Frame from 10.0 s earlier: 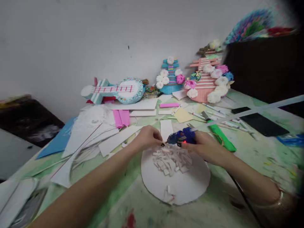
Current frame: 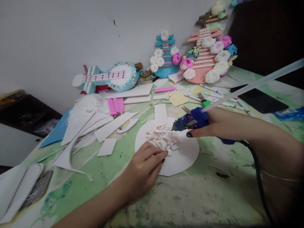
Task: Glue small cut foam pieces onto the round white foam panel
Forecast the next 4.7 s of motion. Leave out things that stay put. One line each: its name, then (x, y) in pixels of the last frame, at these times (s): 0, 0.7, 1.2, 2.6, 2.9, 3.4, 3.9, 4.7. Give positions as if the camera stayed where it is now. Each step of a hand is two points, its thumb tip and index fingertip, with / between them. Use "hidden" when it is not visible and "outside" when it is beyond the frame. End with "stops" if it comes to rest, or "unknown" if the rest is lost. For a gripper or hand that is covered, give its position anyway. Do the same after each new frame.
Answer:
blue hot glue gun: (193, 120) (184, 126) (182, 122) (183, 127) (183, 124) (187, 116) (188, 115) hidden
small white foam piece: hidden (151, 167) (152, 134) (145, 132) (144, 130) (151, 138) stops
left hand: (161, 161)/(169, 155) (151, 169)/(156, 167) (151, 139)/(153, 137) (147, 138)/(145, 130) (145, 135)/(144, 129) (150, 141)/(152, 136) (150, 140)/(155, 138) (146, 141)/(155, 138)
right hand: (190, 132)/(192, 131) (178, 138)/(174, 133) (174, 135)/(173, 129) (171, 140)/(166, 124) (173, 137)/(171, 133) (174, 129)/(169, 122) (175, 128)/(170, 121) unknown

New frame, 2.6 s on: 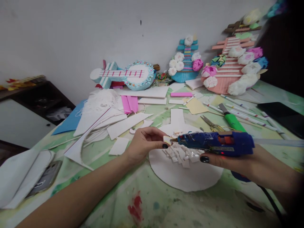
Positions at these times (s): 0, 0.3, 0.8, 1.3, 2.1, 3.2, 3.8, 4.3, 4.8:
blue hot glue gun: (219, 143) (219, 140) (226, 131) (226, 130) hidden (203, 139) (224, 138) hidden hidden
small white foam piece: (167, 139) (166, 137) (171, 146) (171, 148) (170, 146) hidden hidden hidden hidden
left hand: (169, 146)/(166, 137) (168, 143)/(165, 136) (169, 149)/(172, 144) (168, 148)/(173, 147) (164, 149)/(174, 147) outside outside/(264, 223) (143, 129)/(142, 125) (151, 125)/(153, 123)
right hand: (203, 155)/(192, 135) (205, 153)/(199, 146) (208, 143)/(198, 133) (209, 143)/(198, 132) unknown

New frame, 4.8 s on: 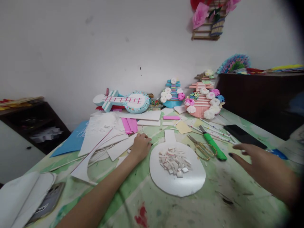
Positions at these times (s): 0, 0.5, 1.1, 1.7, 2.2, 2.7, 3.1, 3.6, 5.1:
gold-handled scissors: (200, 147) (199, 145) (198, 145) (198, 145) (202, 137) (199, 145) (195, 161) (193, 165) (192, 165)
curved white foam strip: (144, 146) (144, 146) (144, 146) (144, 146) (146, 143) (148, 139) (170, 144) (176, 156) (172, 162)
left hand: (150, 144)/(151, 142) (154, 142)/(155, 142) (163, 150)/(165, 151) (163, 153)/(169, 155) (151, 142)/(152, 141) (147, 145)/(144, 143) (170, 148)/(163, 149) (174, 166)/(173, 162) (176, 148)/(176, 156)

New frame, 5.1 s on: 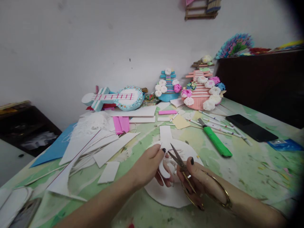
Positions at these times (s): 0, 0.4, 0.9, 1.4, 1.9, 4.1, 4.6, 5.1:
curved white foam strip: (163, 167) (175, 178) (177, 180) (174, 176) (169, 177) (161, 157) (167, 154) (165, 159)
left hand: (168, 149)/(169, 158) (178, 160)/(178, 165) (178, 162)/(180, 166) (177, 161)/(182, 175) (174, 161)/(177, 176) (166, 151)/(160, 157) (171, 156)/(167, 164) (171, 157)/(167, 167)
right hand: (185, 157)/(181, 182) (182, 165)/(182, 184) (179, 171)/(179, 192) (183, 159)/(183, 182) (177, 165)/(181, 183) unknown

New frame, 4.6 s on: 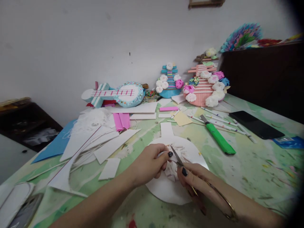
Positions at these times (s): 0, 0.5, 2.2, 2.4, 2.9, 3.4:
curved white foam strip: (169, 152) (166, 156) (167, 170) (164, 163) (166, 154) (171, 160)
left hand: (173, 154)/(169, 162) (173, 155)/(169, 164) (175, 153)/(170, 156) (172, 146)/(168, 151) (170, 146)/(167, 146) (179, 153)/(171, 155)

